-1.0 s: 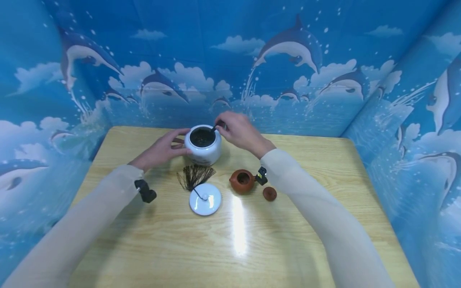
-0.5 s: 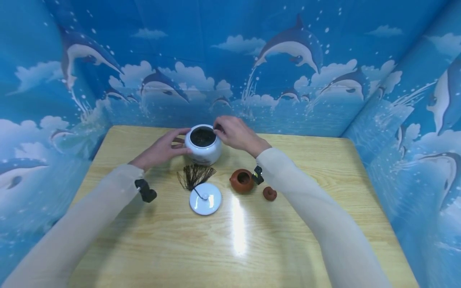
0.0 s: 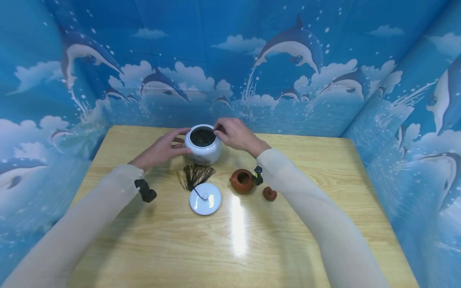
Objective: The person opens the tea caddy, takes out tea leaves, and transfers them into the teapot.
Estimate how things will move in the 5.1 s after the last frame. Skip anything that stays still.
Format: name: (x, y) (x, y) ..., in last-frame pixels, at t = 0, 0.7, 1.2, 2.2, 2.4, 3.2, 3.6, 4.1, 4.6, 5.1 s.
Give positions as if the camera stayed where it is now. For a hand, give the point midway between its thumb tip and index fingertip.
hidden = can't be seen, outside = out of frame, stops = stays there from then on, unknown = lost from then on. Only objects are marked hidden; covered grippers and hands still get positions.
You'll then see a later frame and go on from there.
dark tea scoop: (214, 131) (215, 132) (216, 132) (223, 129) (226, 129) (238, 138) (248, 146) (260, 155) (263, 167) (263, 169)
right hand: (213, 131) (214, 132) (217, 129) (227, 125) (229, 124) (246, 133) (257, 141) (270, 150) (273, 161) (271, 164)

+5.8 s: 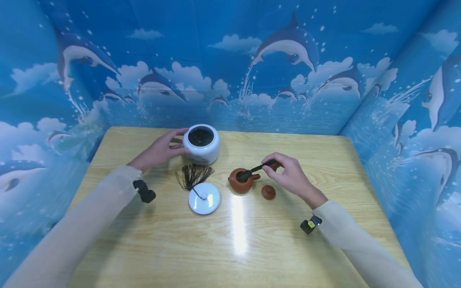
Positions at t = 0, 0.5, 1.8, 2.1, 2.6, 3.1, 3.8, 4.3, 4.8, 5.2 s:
dark tea scoop: (259, 168) (260, 166) (288, 144) (290, 145) (290, 147) (289, 150) (287, 154) stops
right hand: (262, 165) (270, 159) (297, 142) (299, 143) (299, 145) (295, 150) (295, 157) (295, 161) (294, 162) (294, 156)

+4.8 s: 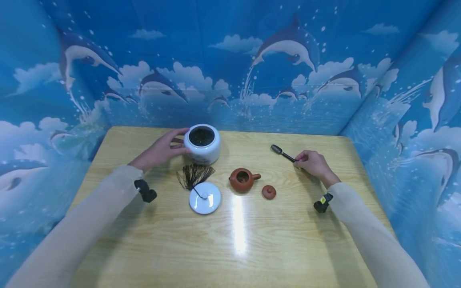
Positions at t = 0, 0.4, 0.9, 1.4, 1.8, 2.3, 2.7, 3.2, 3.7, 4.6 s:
small red clay teapot lid: (269, 192) (269, 192) (269, 192) (269, 192) (269, 192) (269, 192) (269, 192) (269, 193) (269, 189) (255, 172)
left hand: (190, 138) (190, 138) (190, 136) (197, 135) (215, 145) (228, 163) (231, 170) (237, 176) stops
right hand: (294, 162) (295, 156) (288, 156) (279, 164) (272, 175) (268, 185) (268, 189) (268, 192) (269, 187) (255, 171)

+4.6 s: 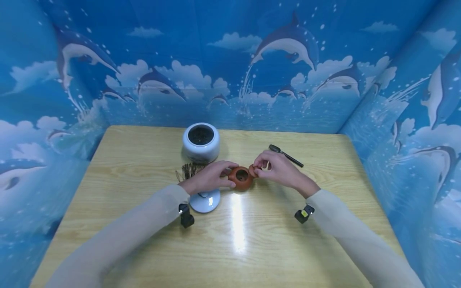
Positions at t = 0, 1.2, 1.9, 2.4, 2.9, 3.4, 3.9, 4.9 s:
small red clay teapot lid: (254, 170) (243, 174) stops
left hand: (237, 175) (238, 175) (237, 175) (237, 174) (230, 169) (218, 165) (196, 156) (188, 134)
right hand: (254, 170) (241, 173) (240, 175) (240, 174) (236, 168) (227, 165) (216, 167) (201, 186)

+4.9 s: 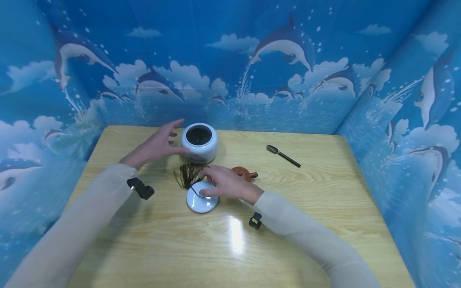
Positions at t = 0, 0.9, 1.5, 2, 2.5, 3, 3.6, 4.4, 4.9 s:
white ceramic caddy lid with tassel: (202, 197) (201, 197) (203, 188) (205, 172) (205, 155) (202, 143) (200, 135) stops
right hand: (199, 186) (199, 196) (201, 187) (203, 171) (204, 153) (201, 140) (198, 132) (194, 131) (192, 130)

